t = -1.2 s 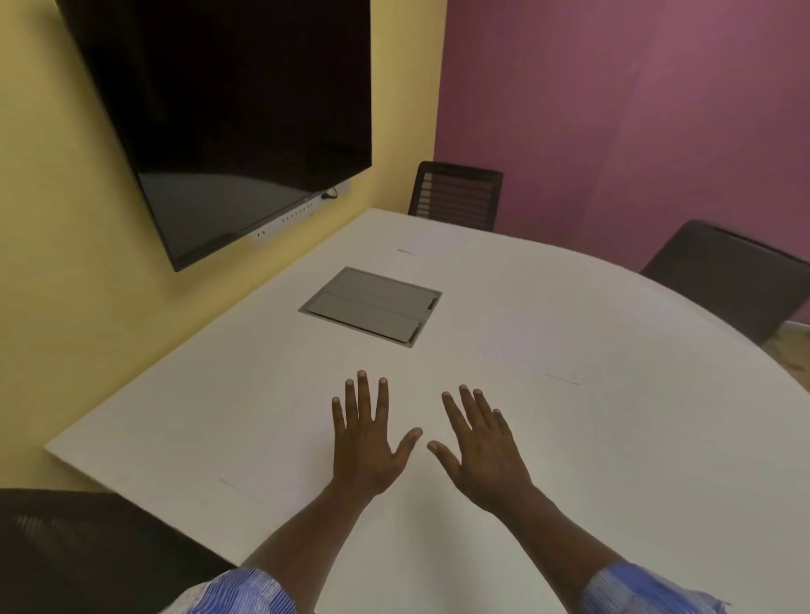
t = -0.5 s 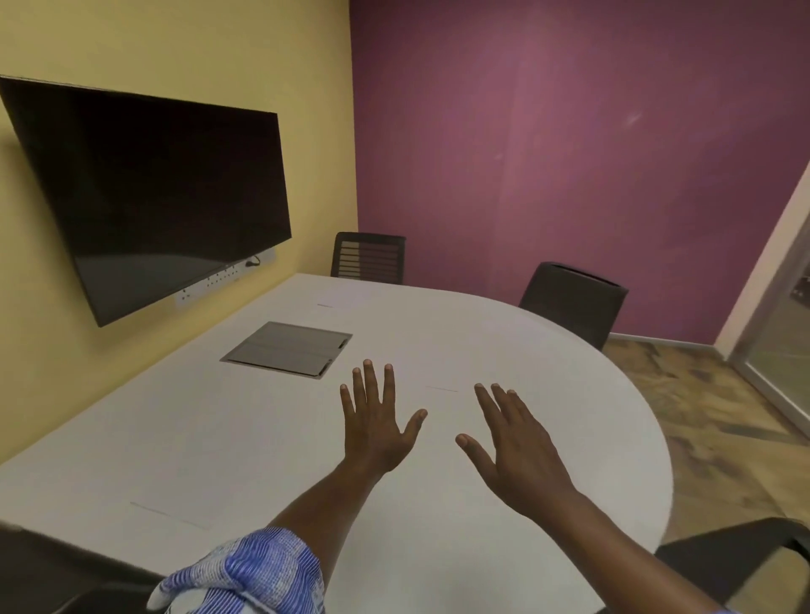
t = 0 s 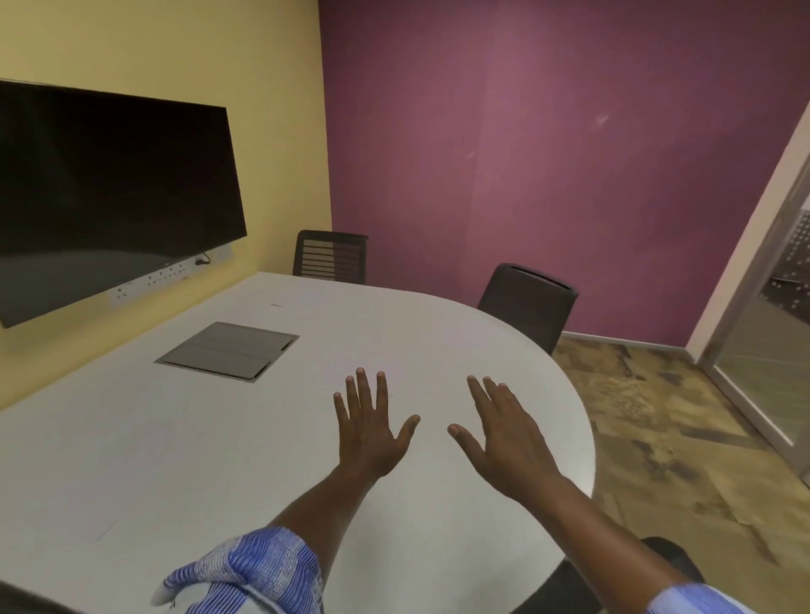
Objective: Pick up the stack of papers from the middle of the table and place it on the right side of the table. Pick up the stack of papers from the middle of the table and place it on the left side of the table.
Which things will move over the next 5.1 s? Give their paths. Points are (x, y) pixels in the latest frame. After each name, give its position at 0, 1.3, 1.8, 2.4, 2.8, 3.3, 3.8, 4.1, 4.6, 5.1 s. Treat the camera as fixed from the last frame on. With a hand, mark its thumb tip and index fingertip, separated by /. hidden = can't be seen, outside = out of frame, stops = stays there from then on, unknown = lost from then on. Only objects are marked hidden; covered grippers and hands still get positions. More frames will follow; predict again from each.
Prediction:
left hand: (413, 416)/(377, 374) (592, 373)/(546, 357) (525, 344)/(488, 341) (473, 351)/(455, 379) (455, 361)/(442, 379) (412, 362)/(407, 379) (375, 372)/(371, 392) (371, 372)/(368, 392) (372, 364)/(369, 383) (369, 368)/(365, 375)
right hand: (454, 424)/(474, 374) (668, 373)/(654, 338) (567, 337)/(550, 313) (498, 334)/(475, 321) (470, 342)/(449, 332) (442, 368)/(431, 360) (403, 368)/(389, 361) stops

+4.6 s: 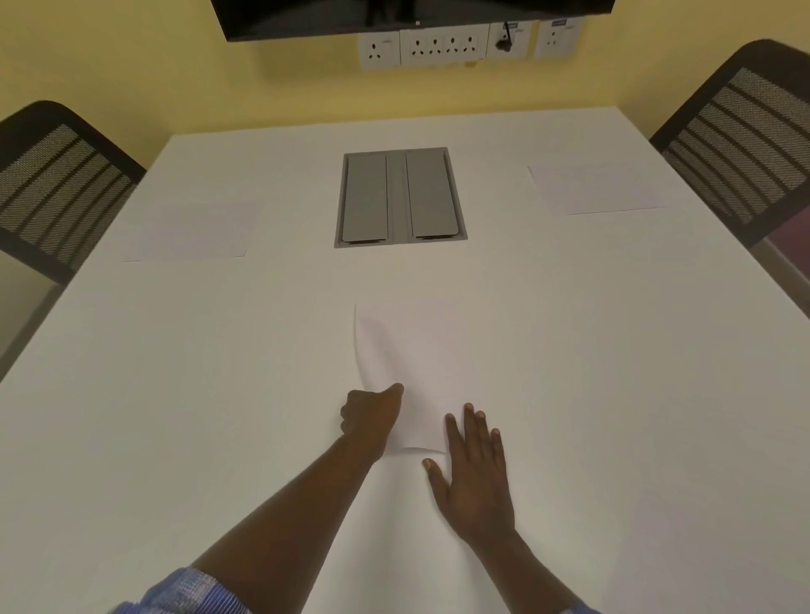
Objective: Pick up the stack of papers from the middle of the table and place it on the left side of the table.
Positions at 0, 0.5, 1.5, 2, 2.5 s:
white sheets of paper: (413, 376) (414, 378) outside outside outside
left hand: (400, 386)/(376, 402) (382, 386)/(371, 386) outside outside outside
right hand: (433, 460)/(455, 417) (432, 455)/(454, 416) outside outside outside

